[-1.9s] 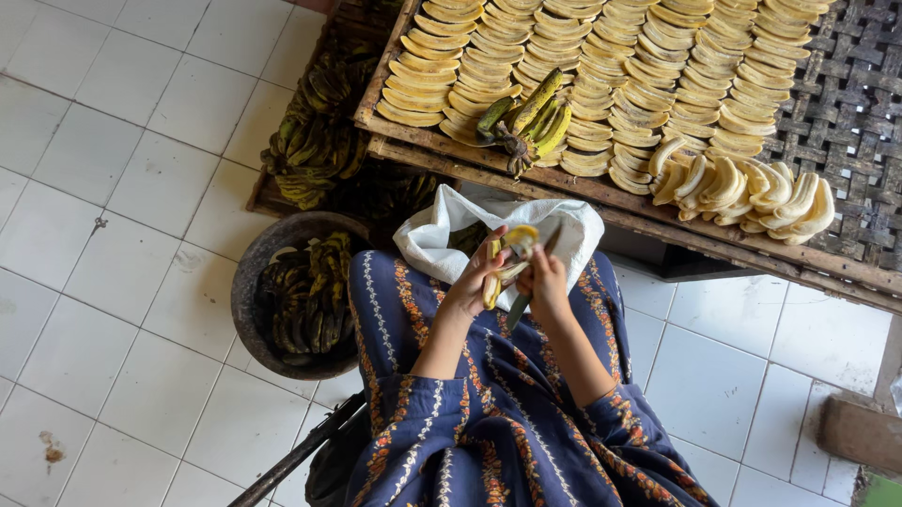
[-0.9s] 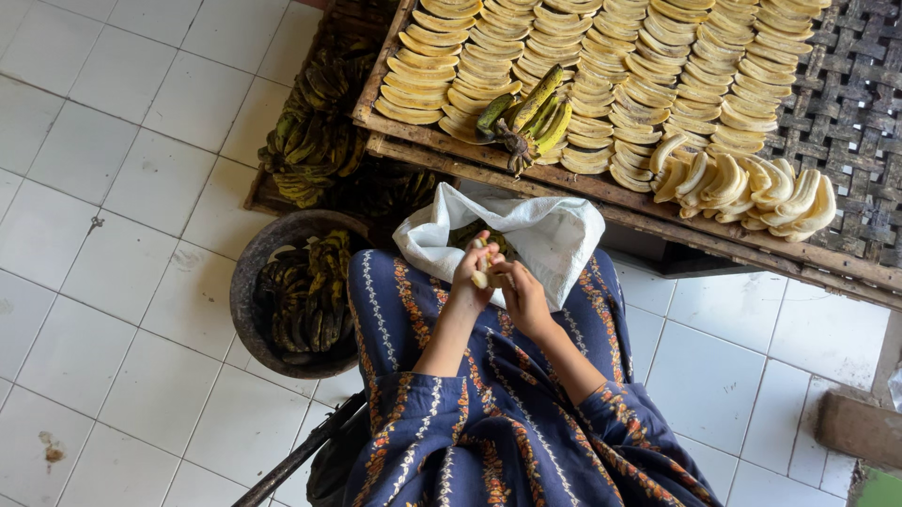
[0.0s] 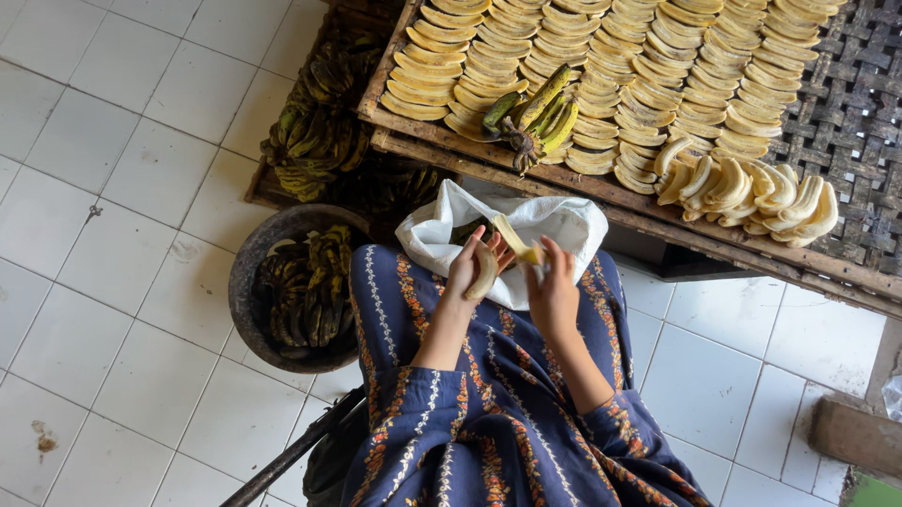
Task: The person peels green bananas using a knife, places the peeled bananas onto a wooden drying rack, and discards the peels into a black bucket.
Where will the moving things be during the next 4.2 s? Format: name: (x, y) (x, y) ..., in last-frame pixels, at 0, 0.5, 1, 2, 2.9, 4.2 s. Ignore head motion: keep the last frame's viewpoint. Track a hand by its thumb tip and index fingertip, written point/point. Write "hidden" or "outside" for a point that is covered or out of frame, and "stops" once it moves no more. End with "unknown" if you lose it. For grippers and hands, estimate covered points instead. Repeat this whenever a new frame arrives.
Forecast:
knife with teal handle: (540, 273) (515, 280) (524, 268) (535, 274) (524, 330) hidden
left hand: (472, 236)/(485, 225) (482, 237)/(501, 227) (464, 235)/(488, 225) (472, 230)/(496, 242) (484, 248)/(487, 232) (456, 251)/(470, 242)
right hand: (528, 265)/(546, 241) (510, 285)/(508, 271) (517, 272)/(526, 271) (520, 261)/(528, 247) (510, 294)/(500, 271) (506, 305)/(494, 266)

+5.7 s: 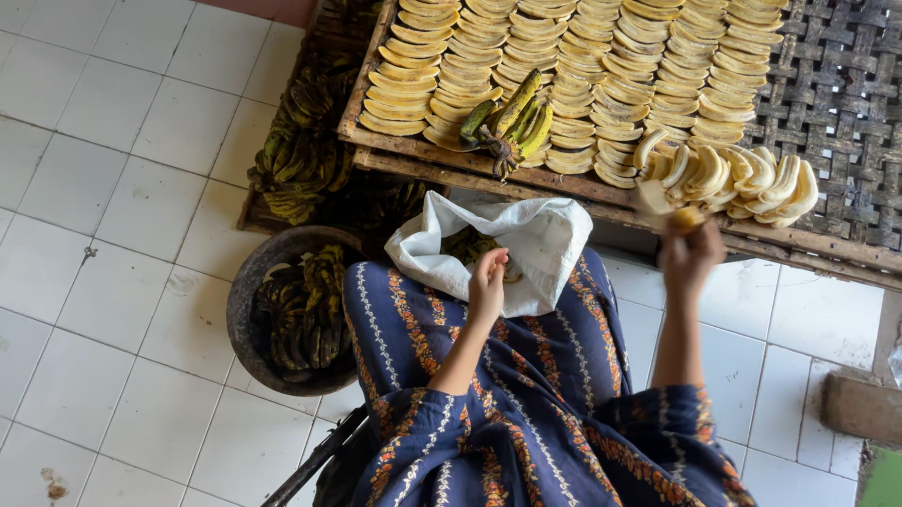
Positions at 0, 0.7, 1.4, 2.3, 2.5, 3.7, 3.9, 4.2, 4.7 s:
knife with teal handle: hidden (587, 177) (581, 149) (501, 245) (496, 254) (487, 272) (515, 265) (556, 256) (519, 289)
small banana: hidden hidden hidden (489, 252) (495, 253) (469, 256) (485, 260) (476, 269) (479, 266)
banana peel: hidden hidden hidden hidden hidden hidden hidden (517, 238) (495, 257)
left hand: (499, 265)/(505, 253) (503, 270)/(493, 244) (497, 267)/(484, 241) (508, 260)/(493, 234) (501, 265)/(494, 239) (456, 248)/(470, 238) (495, 257)/(496, 243) (467, 265)/(462, 232) (493, 270)/(476, 228)
right hand: (673, 221)/(674, 226) (568, 155)/(567, 150) (553, 113)/(552, 102) (502, 257)/(510, 224) (504, 264)/(513, 231) (486, 276)/(488, 263) (504, 266)/(504, 264) (535, 247)/(526, 256) (497, 272)/(497, 283)

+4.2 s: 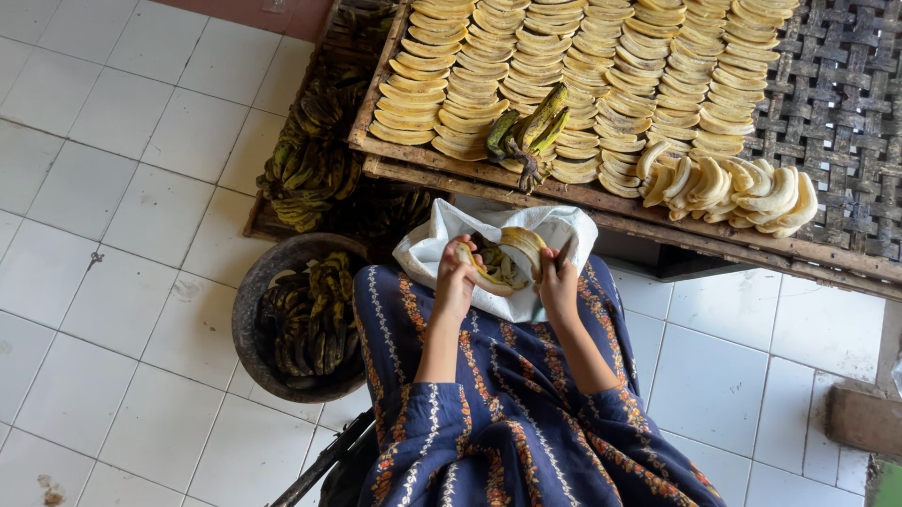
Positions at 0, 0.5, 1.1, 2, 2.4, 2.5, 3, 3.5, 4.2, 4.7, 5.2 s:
knife with teal handle: (561, 262) (524, 294) (508, 297) (481, 303) (512, 297) (520, 296) (557, 289) (537, 298) (555, 278) stops
small banana: (482, 273) (485, 270) (462, 276) (454, 283) (465, 285) (468, 287) (487, 292) (508, 271) (539, 256) (530, 260) (527, 259)
banana peel: (523, 244) (502, 261) (547, 256) hidden hidden hidden hidden hidden hidden hidden hidden
left hand: (474, 268)/(469, 236) (499, 274)/(483, 232) (442, 242)/(456, 219) (425, 251)/(429, 240) (432, 260)/(444, 253) (438, 261)/(453, 254) (474, 266)/(493, 252) (477, 261)/(500, 257) (521, 273)/(515, 257) (515, 267)/(510, 263) (501, 260)/(495, 260)
right hand: (541, 252)/(531, 261) (503, 277)/(503, 288) (538, 264)/(532, 268) (487, 307)/(472, 286) (484, 309)/(473, 276) (486, 304)/(474, 274) (511, 258)/(505, 231) (513, 268)/(510, 266) (547, 253)/(541, 253) stops

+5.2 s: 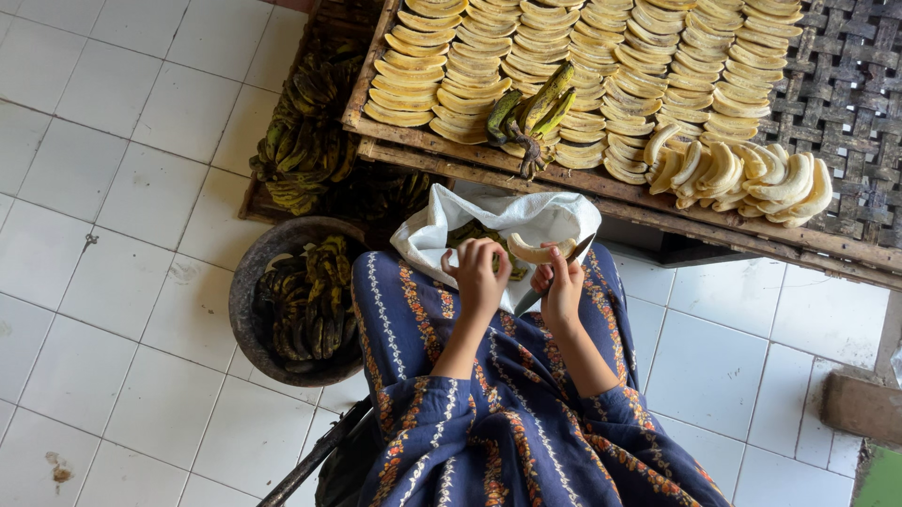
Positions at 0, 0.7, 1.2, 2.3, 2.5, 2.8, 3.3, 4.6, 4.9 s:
knife with teal handle: (555, 275) (553, 275) (555, 275) (675, 257) (726, 264) (790, 272) (574, 194) (605, 213) (603, 215)
bunch of green bananas: (531, 118) (531, 118) (531, 118) (531, 118) (531, 118) (531, 118) (541, 117) (567, 220) (573, 227)
small banana: (533, 252) (534, 255) (539, 252) (673, 230) (810, 206) (810, 202) hidden hidden hidden
left hand: (506, 252)/(500, 252) (515, 260)/(509, 258) (517, 260)/(514, 255) (503, 279)/(495, 226) (505, 264)/(499, 228) (502, 265)/(490, 235) (499, 258)/(489, 234) (550, 261)/(560, 197) (566, 269)/(557, 205)
right hand: (556, 250)/(544, 249) (551, 253)/(539, 251) (561, 251)/(548, 249) (687, 230)/(674, 232) (796, 200)/(793, 206) (767, 222)/(785, 211) (520, 176)/(535, 136) (597, 236)/(573, 222) (592, 245)/(568, 236)

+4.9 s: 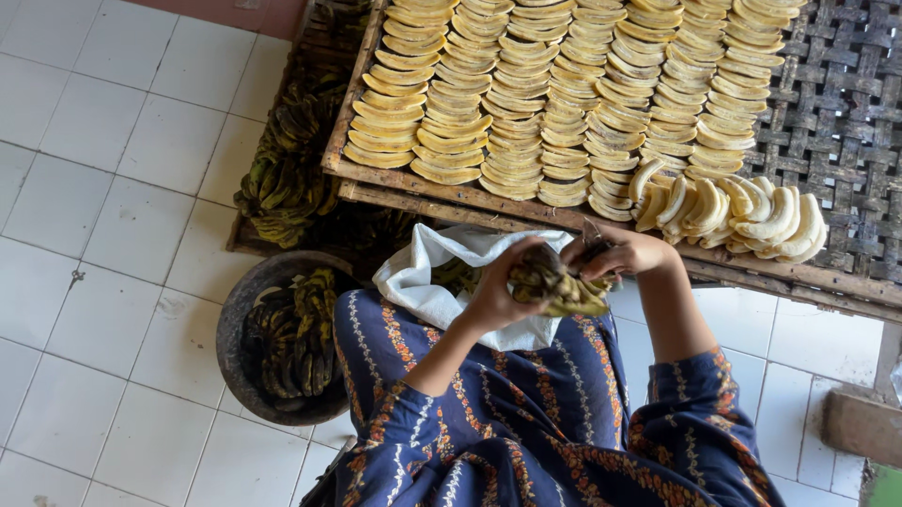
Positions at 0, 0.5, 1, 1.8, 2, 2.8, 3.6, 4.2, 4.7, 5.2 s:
knife with teal handle: (592, 249) (590, 299) (572, 317) (618, 258) (620, 270) (561, 357) (571, 334) (503, 309) (543, 285) (565, 259)
bunch of green bananas: (555, 280) (523, 253) (548, 327) (506, 192) (503, 164) stops
small banana: hidden hidden hidden hidden hidden (481, 383) (479, 340) (459, 227) (497, 240) (500, 250)
dark banana stalk: hidden hidden hidden (586, 221) (584, 239) (554, 383) (549, 359) (483, 280) hidden hidden
left hand: (555, 306)/(545, 242) (518, 255)/(514, 229) (548, 325)/(544, 304) (503, 186)/(482, 182) (502, 155)/(462, 146) (529, 384)/(529, 365) (480, 309)/(503, 318) (472, 230)/(466, 222) (499, 247)/(500, 231) (508, 256)/(502, 237)
right hand: (581, 280)/(557, 270) (563, 286)/(556, 248) (578, 348)/(555, 342) (597, 249)/(598, 214) (597, 259)/(597, 226) (554, 381)/(531, 372) (562, 356)/(536, 339) (499, 331)/(489, 285) (527, 290)/(526, 274) (513, 243)/(530, 238)

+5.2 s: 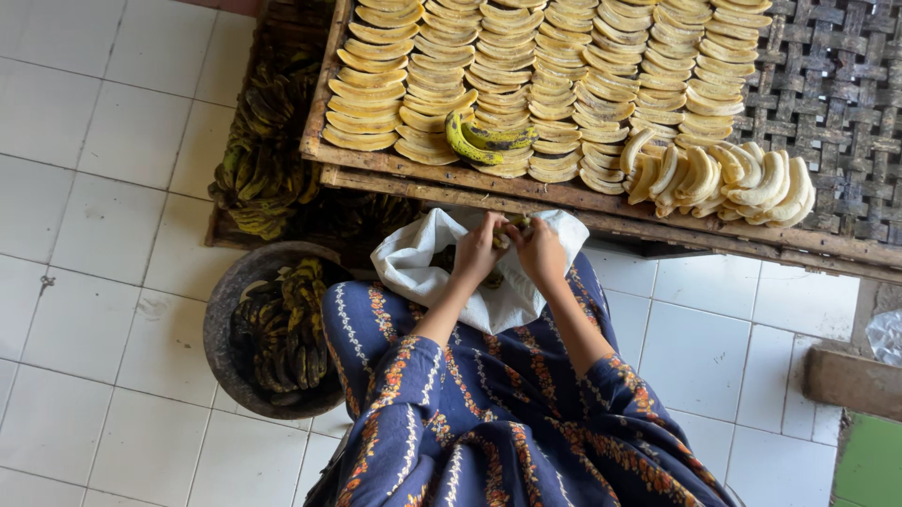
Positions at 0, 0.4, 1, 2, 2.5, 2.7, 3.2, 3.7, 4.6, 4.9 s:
knife with teal handle: (565, 244) (582, 222) hidden (534, 283) (564, 304) (555, 302) (531, 296) (541, 297) (475, 321) (476, 319)
small banana: (498, 237) (469, 256) (471, 255) (493, 320) (480, 279) (493, 273) (499, 288) (492, 290) (445, 274) (444, 275)
small green banana: (520, 225) (551, 182) (589, 160) stops
banana peel: hidden hidden hidden (519, 295) (533, 249) (519, 256) (515, 288) (509, 322) hidden hidden
left hand: (507, 242)/(500, 224) (462, 220)/(458, 227) (462, 258)/(452, 259) (492, 304)/(507, 301) (478, 273)/(495, 278) (487, 281)/(498, 277) (483, 272)/(504, 278) (490, 287)/(512, 296) (427, 256)/(436, 241) (431, 262)/(423, 243)
right hand: (511, 229)/(528, 223) (587, 189)/(581, 197) (513, 258)/(510, 230) (546, 268)/(542, 265) (581, 255)/(579, 248) (534, 270)/(529, 258) (516, 284)/(515, 290) (532, 296)/(528, 305) (477, 329)/(464, 300) (478, 328)/(467, 297)

